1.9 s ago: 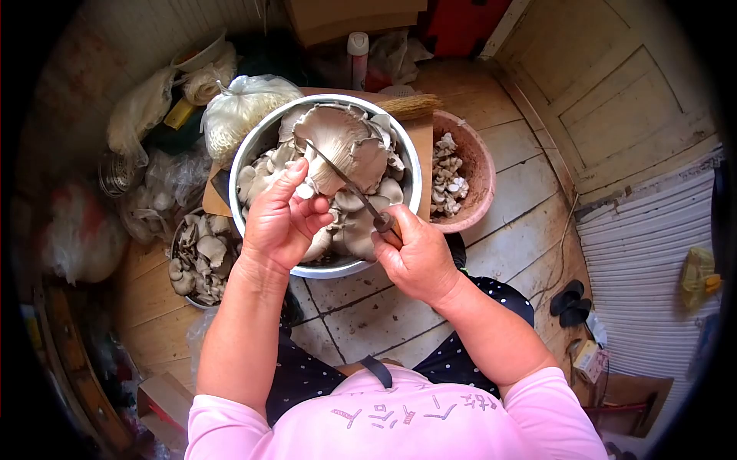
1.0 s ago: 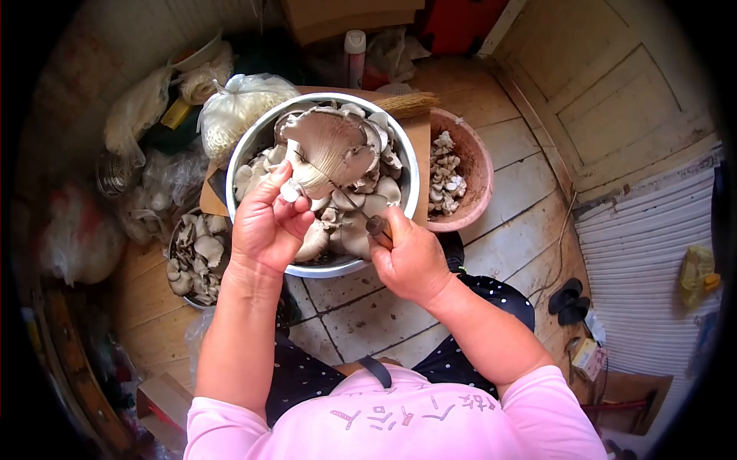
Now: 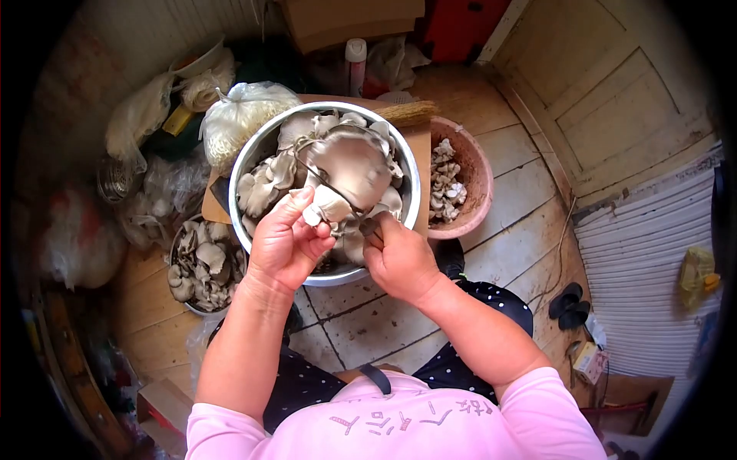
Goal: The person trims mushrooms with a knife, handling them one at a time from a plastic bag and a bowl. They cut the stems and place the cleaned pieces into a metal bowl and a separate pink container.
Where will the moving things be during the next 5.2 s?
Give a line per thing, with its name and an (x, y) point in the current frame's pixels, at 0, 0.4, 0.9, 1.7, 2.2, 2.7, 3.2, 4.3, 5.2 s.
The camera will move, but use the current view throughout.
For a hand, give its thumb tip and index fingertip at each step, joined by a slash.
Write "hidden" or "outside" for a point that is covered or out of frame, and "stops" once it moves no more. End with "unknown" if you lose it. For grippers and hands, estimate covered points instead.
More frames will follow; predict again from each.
curved knife with wooden handle: (346, 201) (340, 215) (340, 211) (344, 217) (345, 210) (342, 215) (342, 210) (345, 206) (341, 200)
oyster mushroom cluster with thick white stem: (339, 182) (287, 172) (297, 186) (302, 190) (275, 182) (297, 192) (321, 208) (297, 183) (309, 206)
left hand: (303, 186)/(314, 192) (265, 173)/(273, 173) (289, 192)/(285, 176) (291, 192)/(286, 181) (267, 188)/(258, 168) (278, 195)/(279, 178) (308, 215)/(312, 196) (271, 183)/(304, 180) (294, 198)/(327, 197)
right hand: (372, 241)/(376, 227) (358, 253)/(364, 243) (365, 247)/(371, 234) (367, 254)/(375, 241) (365, 250)/(371, 236) (364, 252)/(371, 240) (366, 250)/(373, 238) (369, 248)/(376, 236) (365, 243)/(371, 231)

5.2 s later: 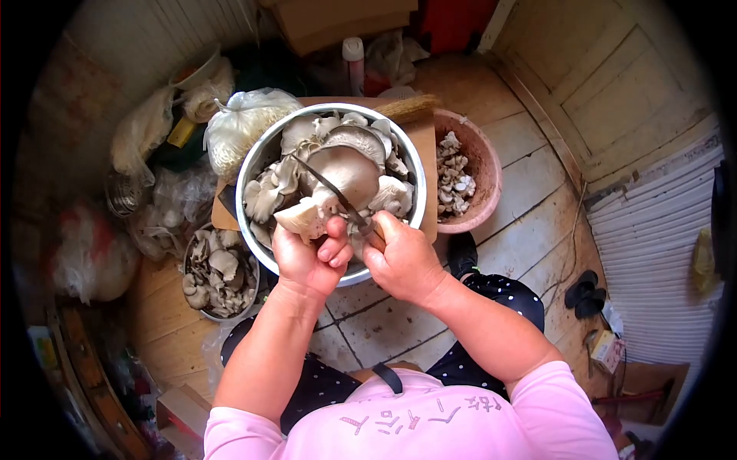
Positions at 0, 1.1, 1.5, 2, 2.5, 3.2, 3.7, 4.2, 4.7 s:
curved knife with wooden handle: (343, 201) (390, 175) (502, 155) (490, 166) hidden hidden hidden hidden hidden
oyster mushroom cluster with thick white stem: (311, 209) (360, 242) (459, 209) hidden hidden hidden hidden hidden hidden
gray-brown ruffled oyster mushroom: (393, 197) (393, 197) (393, 197) (393, 197) (393, 197) (393, 197) (393, 197) (393, 197) (377, 193)
left hand: (297, 202)/(328, 200) (341, 220)/(369, 223) (432, 210)/(449, 206) (460, 309)/(464, 283) (428, 333)/(436, 305) (395, 335)/(402, 315) (396, 339)/(404, 313) (392, 319)/(402, 286) (372, 278)/(373, 244)
right hand: (370, 243)/(375, 230) (382, 239)/(374, 219) (482, 196)/(469, 185) (475, 193)/(476, 180) (427, 226)/(432, 212) (411, 211)/(413, 206) (435, 202)/(437, 187) (394, 195)/(398, 170) (385, 196)/(388, 174)

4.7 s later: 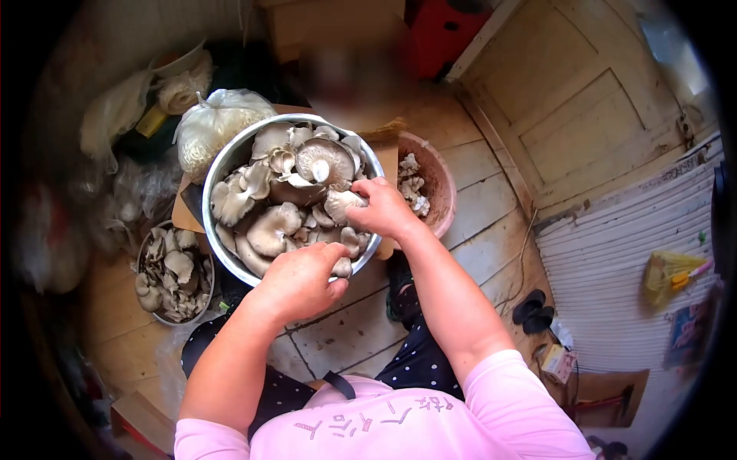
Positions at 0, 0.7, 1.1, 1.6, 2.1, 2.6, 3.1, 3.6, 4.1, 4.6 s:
gray-brown ruffled oyster mushroom: (344, 206) (362, 187) (332, 215) (327, 225) (329, 234) (328, 244) (319, 248) (328, 256) (326, 266) (324, 251)
left hand: (341, 286)/(343, 254) (327, 225)/(324, 226) (303, 206)/(325, 199) (315, 226)/(313, 207) (327, 235)/(320, 213) (333, 239)/(330, 218) (322, 242)/(328, 218) (339, 254)/(328, 224) (335, 262)/(328, 221) (334, 245)/(329, 214)
right hand: (352, 209)/(356, 189) (371, 204)/(380, 181) (350, 235)/(360, 207) (341, 223)/(347, 210) (339, 231)/(344, 223) (343, 235)/(345, 234) (361, 216)/(352, 215) (336, 246)/(334, 236) (341, 246)/(334, 238) (356, 218)/(351, 213)

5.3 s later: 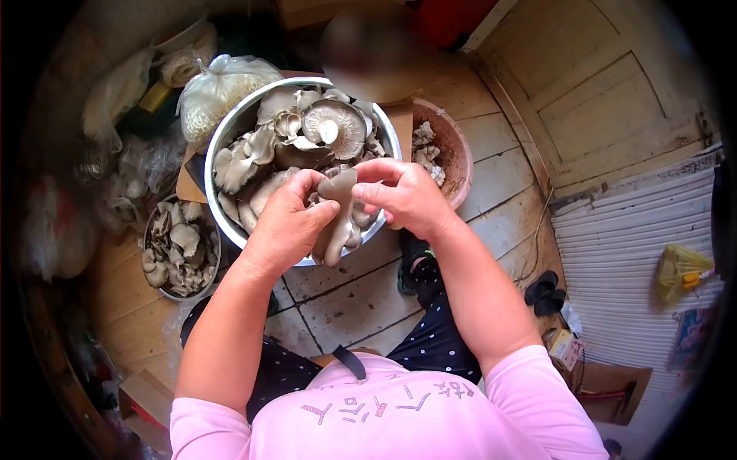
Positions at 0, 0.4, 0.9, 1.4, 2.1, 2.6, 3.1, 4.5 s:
left hand: (334, 206)/(333, 191) (346, 210)/(342, 200) (342, 198)/(341, 187) (333, 186)/(337, 184) (341, 194)/(336, 176) (337, 203)/(335, 188) (338, 199)/(343, 184) (337, 204)/(333, 189)
right hand: (357, 188)/(356, 179) (349, 203)/(346, 199) (348, 199)/(349, 197) (347, 190)/(346, 187) (339, 215)/(340, 202) (349, 195)/(353, 187) (361, 190)/(355, 184) (345, 198)/(346, 197)

